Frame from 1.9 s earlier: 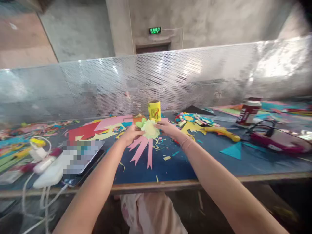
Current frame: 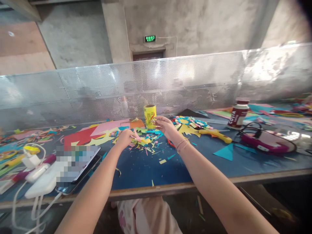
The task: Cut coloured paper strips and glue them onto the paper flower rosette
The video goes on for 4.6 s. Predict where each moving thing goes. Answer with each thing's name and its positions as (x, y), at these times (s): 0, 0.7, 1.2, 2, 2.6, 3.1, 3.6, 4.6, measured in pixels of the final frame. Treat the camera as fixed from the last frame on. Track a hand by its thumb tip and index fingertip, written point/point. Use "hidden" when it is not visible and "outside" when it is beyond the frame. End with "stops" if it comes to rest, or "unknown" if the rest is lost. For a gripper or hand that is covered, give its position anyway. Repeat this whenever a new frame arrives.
left hand: (135, 137)/(137, 137) (143, 134)/(144, 134) (144, 133)/(143, 136) (136, 129)/(133, 133) unknown
right hand: (156, 121)/(156, 119) (152, 122)/(143, 128) (154, 123)/(144, 129) (148, 127)/(151, 127) (147, 134)/(147, 132) (147, 133)/(148, 132) (143, 136)/(142, 136) (145, 139)/(142, 141)

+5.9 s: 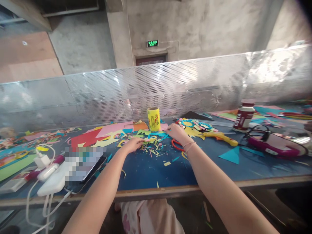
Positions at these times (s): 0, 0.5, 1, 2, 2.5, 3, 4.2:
green paper rosette with pink ribbons: (145, 142) (145, 136) (144, 129) (141, 132) (140, 131) (149, 140) (149, 139)
right hand: (166, 131)/(168, 134) (164, 129)/(165, 132) (159, 124)/(158, 123) (168, 119)/(168, 121) (171, 123)/(167, 119) (154, 127)/(150, 124) (151, 132)/(153, 125)

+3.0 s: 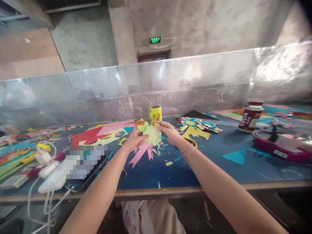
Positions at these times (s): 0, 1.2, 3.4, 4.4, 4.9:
green paper rosette with pink ribbons: (151, 138) (151, 138) (156, 147) stops
red paper sheet: (86, 137) (86, 137) (88, 131) (75, 111) (67, 97)
scissors with red and yellow handles: (189, 141) (189, 141) hidden (176, 140) (175, 136)
left hand: (151, 136)/(150, 133) (151, 135)/(148, 132) (86, 137)/(85, 136) unknown

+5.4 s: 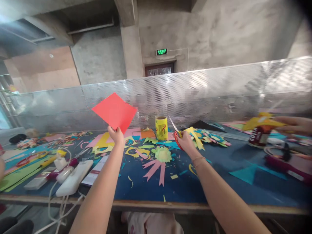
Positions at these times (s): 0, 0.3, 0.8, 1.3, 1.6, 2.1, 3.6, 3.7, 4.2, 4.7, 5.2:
red paper sheet: (115, 113) (129, 118) (129, 123) (128, 121) (133, 120) (137, 119) (139, 118) stops
scissors with red and yellow handles: (177, 135) (183, 141) (179, 138) (176, 135) (171, 140) (171, 142) (171, 141) stops
left hand: (117, 128)/(113, 123) (127, 135)/(123, 131) (128, 137)/(123, 134) (126, 135)/(122, 134) (127, 134)/(124, 131) (129, 134)/(126, 130) stops

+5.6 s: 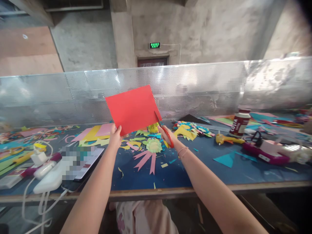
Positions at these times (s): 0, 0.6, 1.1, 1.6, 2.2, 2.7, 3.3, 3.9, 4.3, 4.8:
red paper sheet: (133, 110) (135, 109) (135, 109) (134, 109) (133, 109) (134, 109) (135, 110) (125, 112) (129, 111) (133, 113)
left hand: (123, 125)/(120, 121) (123, 125)/(121, 121) (124, 125)/(121, 121) (123, 125)/(121, 121) (121, 124)/(119, 120) (123, 124)/(120, 120) (123, 125)/(121, 120) (115, 124)/(113, 123) (118, 124)/(116, 122) (121, 124)/(119, 122)

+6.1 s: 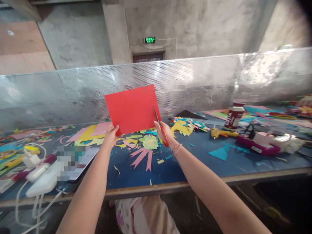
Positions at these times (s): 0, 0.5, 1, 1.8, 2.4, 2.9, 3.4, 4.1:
left hand: (120, 125)/(118, 120) (120, 125)/(118, 121) (119, 125)/(118, 121) (121, 126)/(120, 120) (121, 125)/(121, 121) (123, 127)/(122, 122) stops

